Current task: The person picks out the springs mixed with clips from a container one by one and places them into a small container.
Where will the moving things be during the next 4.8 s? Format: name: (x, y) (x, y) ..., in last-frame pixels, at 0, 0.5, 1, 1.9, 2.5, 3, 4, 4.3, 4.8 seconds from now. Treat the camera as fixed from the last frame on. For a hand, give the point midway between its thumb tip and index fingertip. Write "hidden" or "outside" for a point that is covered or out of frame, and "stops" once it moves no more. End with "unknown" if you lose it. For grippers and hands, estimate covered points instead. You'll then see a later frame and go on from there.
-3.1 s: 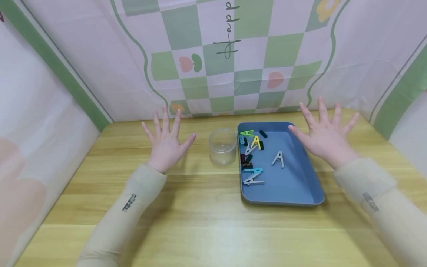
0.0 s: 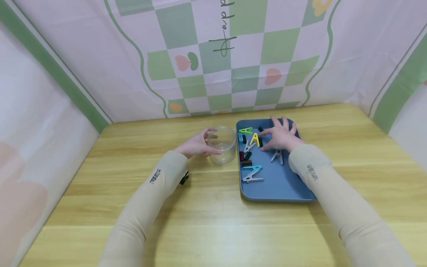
small black spring: (260, 142) (261, 142) (261, 141) (261, 141) (260, 137) (260, 133) (250, 125) (242, 126) (230, 129)

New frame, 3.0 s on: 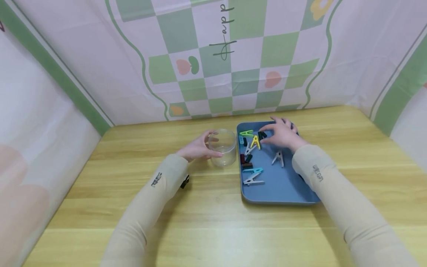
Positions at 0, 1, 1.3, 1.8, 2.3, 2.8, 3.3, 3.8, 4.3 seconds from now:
small black spring: (260, 136) (250, 127) (242, 128) (230, 131) (226, 134) (224, 145) (217, 160) stops
right hand: (270, 137) (259, 129) (251, 130) (240, 132) (235, 135) (234, 136) (236, 134) (240, 130) (247, 123)

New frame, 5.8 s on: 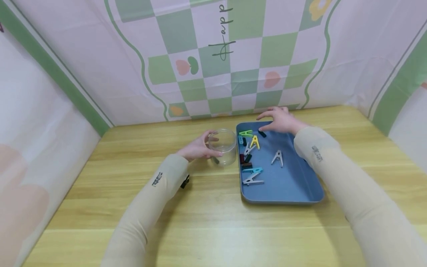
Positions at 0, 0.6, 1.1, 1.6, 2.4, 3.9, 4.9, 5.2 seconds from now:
right hand: (267, 124) (268, 130) (271, 133) (272, 134) (272, 134) (277, 133) stops

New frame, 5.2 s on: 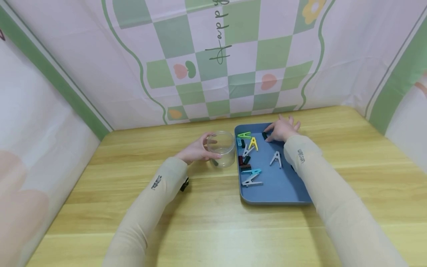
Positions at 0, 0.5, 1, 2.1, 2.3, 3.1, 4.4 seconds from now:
small black spring: (265, 136) (265, 134) (263, 130) (252, 122) (249, 121) (232, 128) (228, 161)
right hand: (275, 136) (275, 135) (273, 131) (262, 122) (259, 122) (243, 129) (234, 137)

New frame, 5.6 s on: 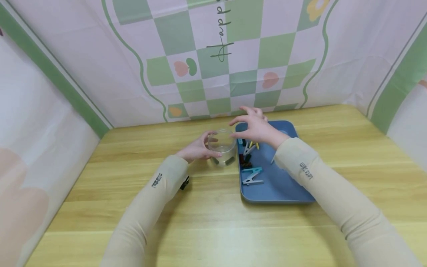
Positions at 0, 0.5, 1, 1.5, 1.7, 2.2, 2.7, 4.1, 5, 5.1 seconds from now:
right hand: (240, 131) (246, 129) (254, 131) (257, 134) (257, 135) (254, 137) stops

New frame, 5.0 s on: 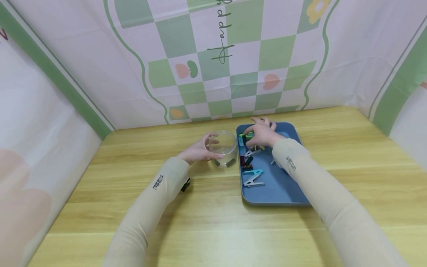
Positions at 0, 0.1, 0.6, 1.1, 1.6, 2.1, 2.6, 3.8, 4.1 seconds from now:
small black spring: (245, 139) (244, 139) (244, 136) (246, 133) (243, 130) (238, 131) (231, 134) (226, 148) (226, 148)
right hand: (255, 141) (254, 140) (255, 137) (256, 134) (253, 132) (249, 132) (241, 134) (238, 135) (238, 136)

